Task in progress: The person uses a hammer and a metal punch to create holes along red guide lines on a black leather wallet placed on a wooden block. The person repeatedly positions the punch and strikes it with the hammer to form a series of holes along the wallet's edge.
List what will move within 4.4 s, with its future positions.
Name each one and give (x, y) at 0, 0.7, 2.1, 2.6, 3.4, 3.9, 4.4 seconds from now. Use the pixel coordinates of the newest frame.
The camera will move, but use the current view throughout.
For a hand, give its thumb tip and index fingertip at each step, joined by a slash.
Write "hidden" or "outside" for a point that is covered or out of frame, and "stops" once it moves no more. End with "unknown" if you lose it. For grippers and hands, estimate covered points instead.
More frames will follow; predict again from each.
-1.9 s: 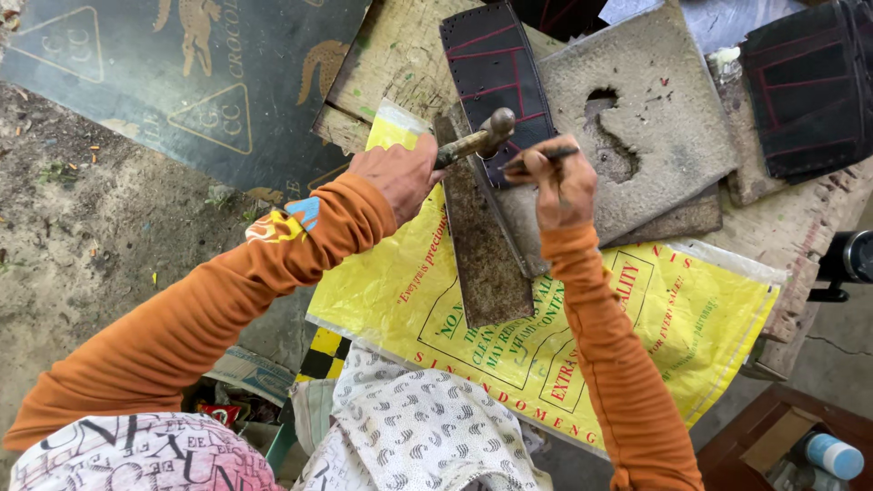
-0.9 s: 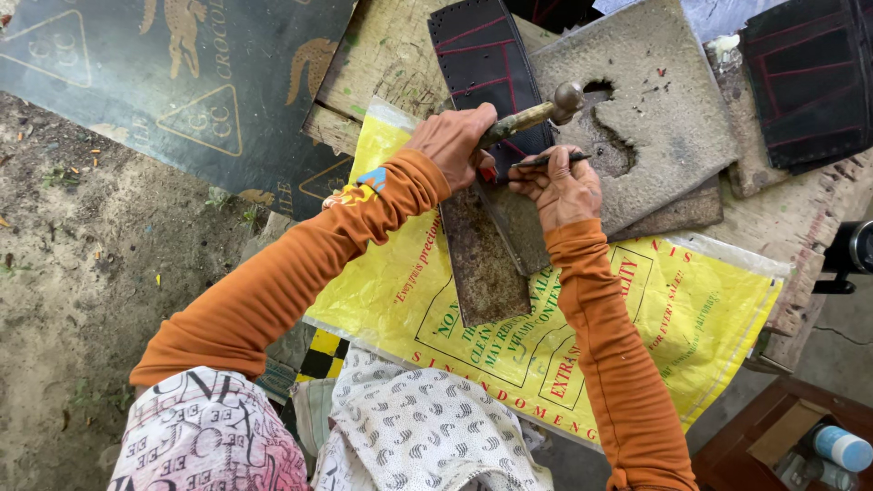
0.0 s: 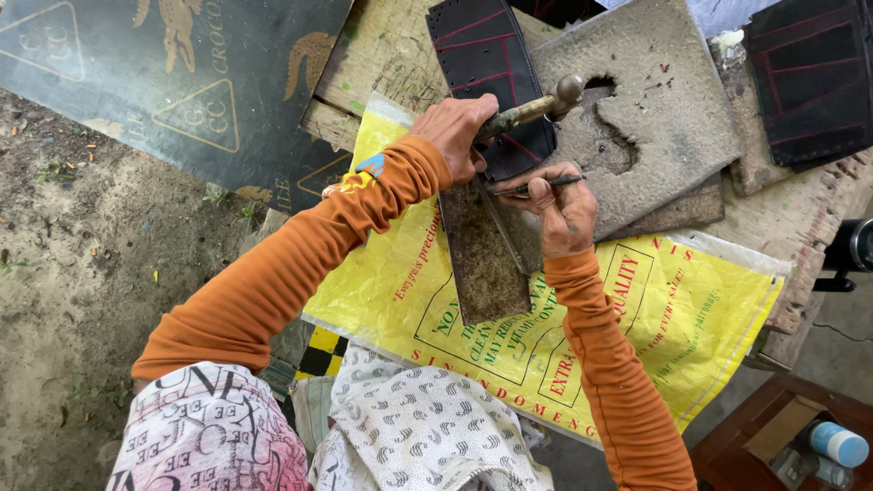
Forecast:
ball-peen hammer: (507, 119) (506, 125) (466, 62) (461, 79) (476, 92) (470, 69) (542, 72)
thin metal punch: (540, 185) (539, 161) (588, 133) (672, 170) (524, 145) stops
black leather wallet with red lines: (491, 85) (490, 77) (550, 74) (540, 124) (554, 123) (589, 130) (589, 130)
left hand: (478, 161)/(480, 123) (478, 157)/(483, 124) (493, 116)/(466, 92) (465, 127)/(445, 100) (484, 127)/(460, 108) (478, 99)/(442, 85) (522, 128)/(499, 95)
right hand: (541, 178)/(537, 180) (535, 154)/(533, 158) (607, 128)/(594, 124) (683, 158)/(674, 162) (520, 138)/(522, 144) (513, 138)/(517, 144) (502, 140)/(510, 144)

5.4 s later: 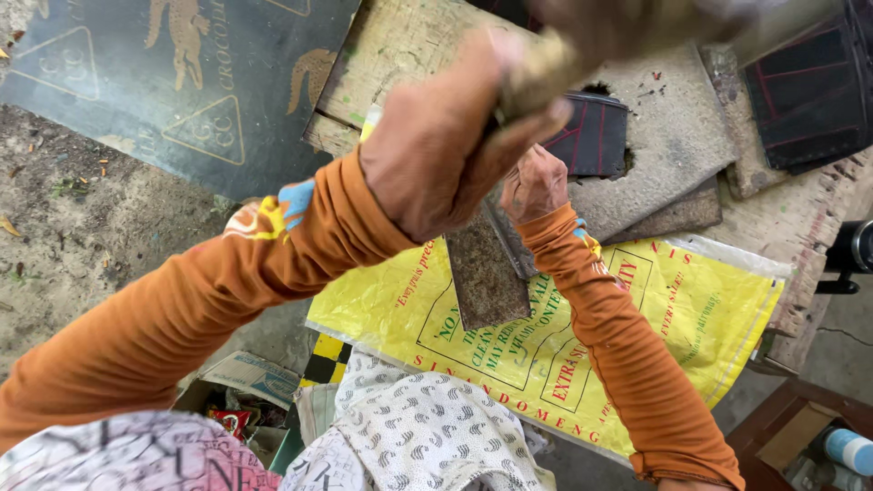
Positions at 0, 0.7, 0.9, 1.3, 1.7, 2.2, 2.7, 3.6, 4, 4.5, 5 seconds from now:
ball-peen hammer: (546, 68) (478, 131) (481, 131) (531, 117) (539, 119) (538, 110) (468, 50) (447, 81) (447, 82) (463, 90) (523, 127)
thin metal punch: hidden (522, 149) (521, 151) hidden hidden hidden (576, 176) (572, 175) (523, 159) (517, 163) (525, 156)
black leather wallet with red lines: (576, 135) (576, 135) (576, 135) (576, 135) (576, 135) (576, 135) (546, 126) (523, 100) (523, 99) (532, 93) (532, 93)
left hand: (538, 127)/(519, 93) (464, 159)/(438, 136) (468, 164)/(440, 137) (509, 161)/(485, 132) (518, 160)/(493, 135) (524, 149)/(497, 126) (500, 97)/(464, 61) (471, 137)/(433, 93) (468, 130)/(436, 90) (476, 134)/(424, 119) (503, 172)/(480, 153)
right hand: (509, 154)/(497, 146) (511, 144)/(510, 128) (518, 144)/(513, 132) (511, 150)/(504, 142) (517, 157)/(509, 141) (508, 153)/(506, 144) (587, 160)/(582, 169) (568, 168)/(564, 170) (515, 153)/(516, 159) (509, 156)/(511, 162) (513, 155)/(512, 154)

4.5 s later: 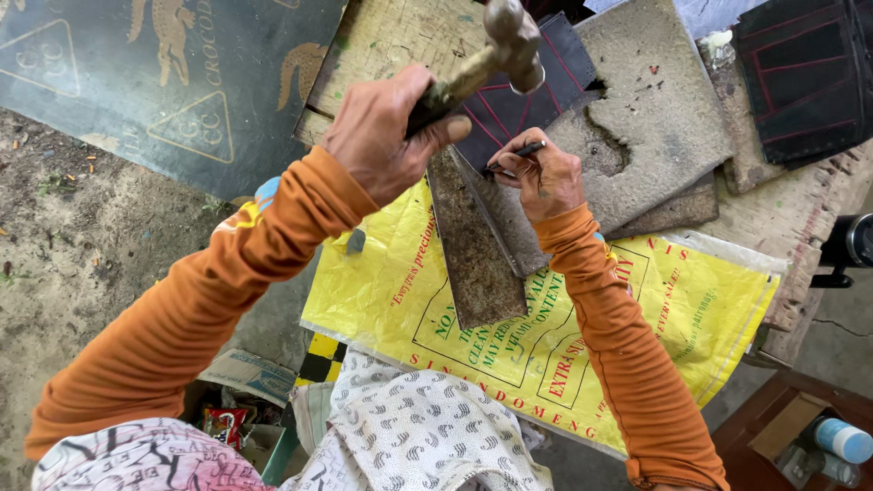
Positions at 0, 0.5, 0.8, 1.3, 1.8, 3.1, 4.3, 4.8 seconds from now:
ball-peen hammer: (457, 85) (519, 124) (500, 132) (513, 133) (513, 141) (573, 80) (490, 122) (595, 70)
left hand: (471, 130)/(417, 114) (499, 170)/(475, 150) (479, 159)/(457, 140) (494, 145)/(470, 135) (479, 155)/(461, 137) (515, 146)/(495, 117) (468, 156)/(436, 131) (533, 146)/(507, 115)

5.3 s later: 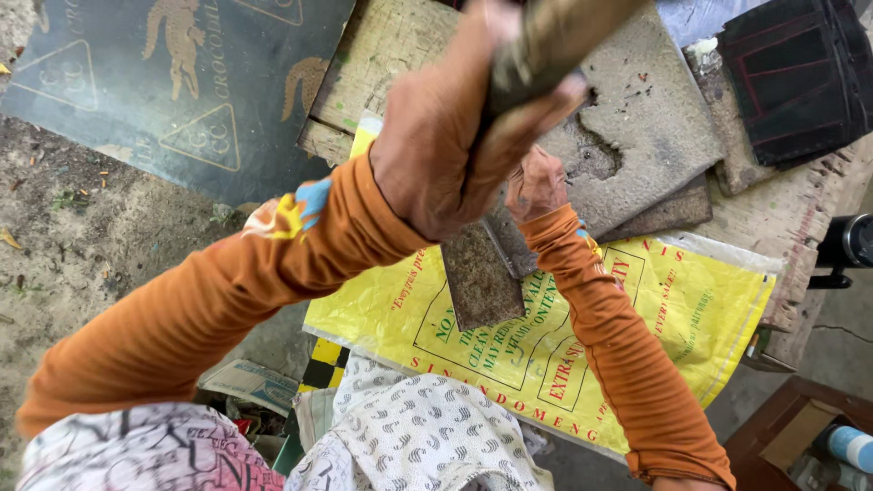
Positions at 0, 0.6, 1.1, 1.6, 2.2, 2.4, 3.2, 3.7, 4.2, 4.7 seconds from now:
ball-peen hammer: (546, 48) (409, 94) (412, 88) (413, 189) (413, 108) (423, 97) (408, 73) (470, 142) (468, 145) (441, 165)
thin metal punch: hidden (567, 163) (597, 130) (569, 157) (527, 195) (554, 173) (502, 161) (496, 159) (497, 160) (610, 156)
black leather wallet with red lines: (510, 99) (511, 105) (511, 105) (517, 147) (517, 153) (504, 155) (521, 154) (521, 154) (521, 154) (521, 165)
left hand: (551, 112)/(514, 76) (447, 141)/(407, 128) (450, 137)/(414, 118) (451, 215)/(426, 201) (460, 152)/(419, 136) (465, 150)/(422, 132) (416, 107)/(390, 107) (465, 164)/(430, 154) (453, 177)/(427, 162) (463, 180)/(458, 174)
right hand: (507, 154)/(504, 148) (575, 143)/(562, 154) (580, 134)/(578, 122) (547, 153)/(563, 128) (513, 193)/(507, 172) (558, 149)/(543, 157) (495, 152)/(499, 157) (478, 155)/(490, 157) (480, 155)/(485, 151) (605, 134)/(607, 150)

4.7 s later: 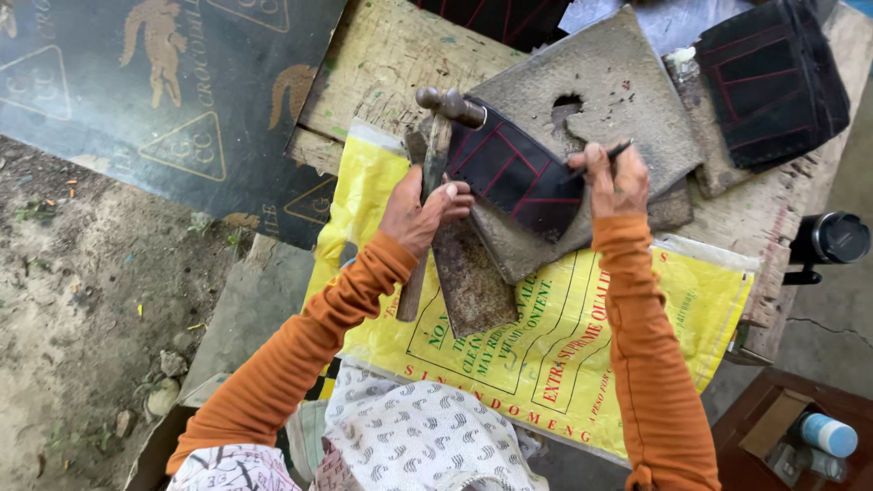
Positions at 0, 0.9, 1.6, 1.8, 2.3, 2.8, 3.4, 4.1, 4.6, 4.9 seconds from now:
ball-peen hammer: (431, 170) (427, 116) (460, 125) (464, 119) (440, 85) (431, 140) (503, 102) (464, 133) (483, 131) (546, 64)
thin metal punch: (597, 161) (563, 189) (517, 164) (517, 165) (495, 170) (493, 170) (489, 162) (501, 170) stops
black leather wallet with red lines: (511, 170) (512, 143) (522, 136) (520, 135) (528, 136) stops
left hand: (453, 186)/(448, 180) (453, 161)/(433, 140) (459, 181)/(461, 134) (457, 177)/(460, 137) (450, 114)/(428, 109) (446, 175)/(404, 156) (503, 140)/(466, 120) (452, 165)/(425, 145) (477, 159)/(447, 137) (537, 142)/(513, 110)
right hand: (592, 140)/(594, 156) (558, 177)/(558, 183) (515, 152)/(519, 159) (512, 161)/(510, 162) (489, 163)/(488, 169) (485, 164)/(486, 172) (477, 161)/(483, 166) (491, 165)/(495, 168) (487, 168)/(490, 176) (488, 174)/(487, 167)

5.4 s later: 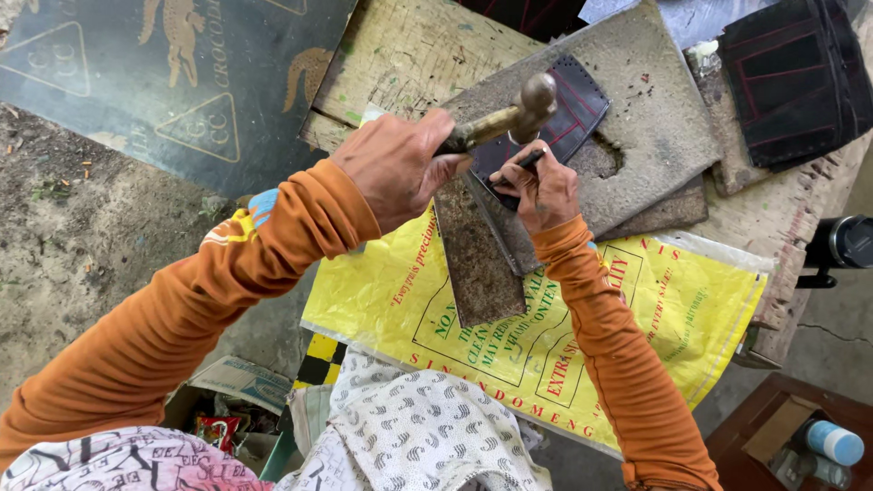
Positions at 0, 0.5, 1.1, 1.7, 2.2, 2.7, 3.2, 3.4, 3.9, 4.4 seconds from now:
ball-peen hammer: (480, 131) (502, 134) (599, 42) (492, 156) (518, 144) (601, 68) (457, 134) (426, 126) (426, 74) (440, 75)
thin metal punch: (520, 165) (520, 171) (519, 174) (519, 177) (519, 178) (519, 179) (548, 166) (576, 172) (549, 153) (510, 153)
black leather wallet with red lines: (548, 128) (548, 128) (548, 128) (548, 128) (548, 128) (548, 128) (548, 128) (548, 128) (520, 119) (518, 114)
left hand: (466, 164)/(435, 145) (484, 166)/(455, 141) (547, 148)/(521, 115) (472, 184)/(440, 161) (493, 178)/(462, 153) (541, 161)/(511, 135) (451, 172)/(423, 163) (448, 159)/(412, 148) (458, 126)/(425, 106) (459, 113)/(430, 96)
right hand: (511, 164)/(516, 168) (507, 169)/(510, 176) (509, 170)/(508, 170) (515, 173)/(516, 160) (505, 177)/(512, 183) (512, 175)/(514, 181) (553, 156)/(554, 166) (583, 160)/(578, 167) (547, 145)/(546, 150) (505, 151)/(504, 157)

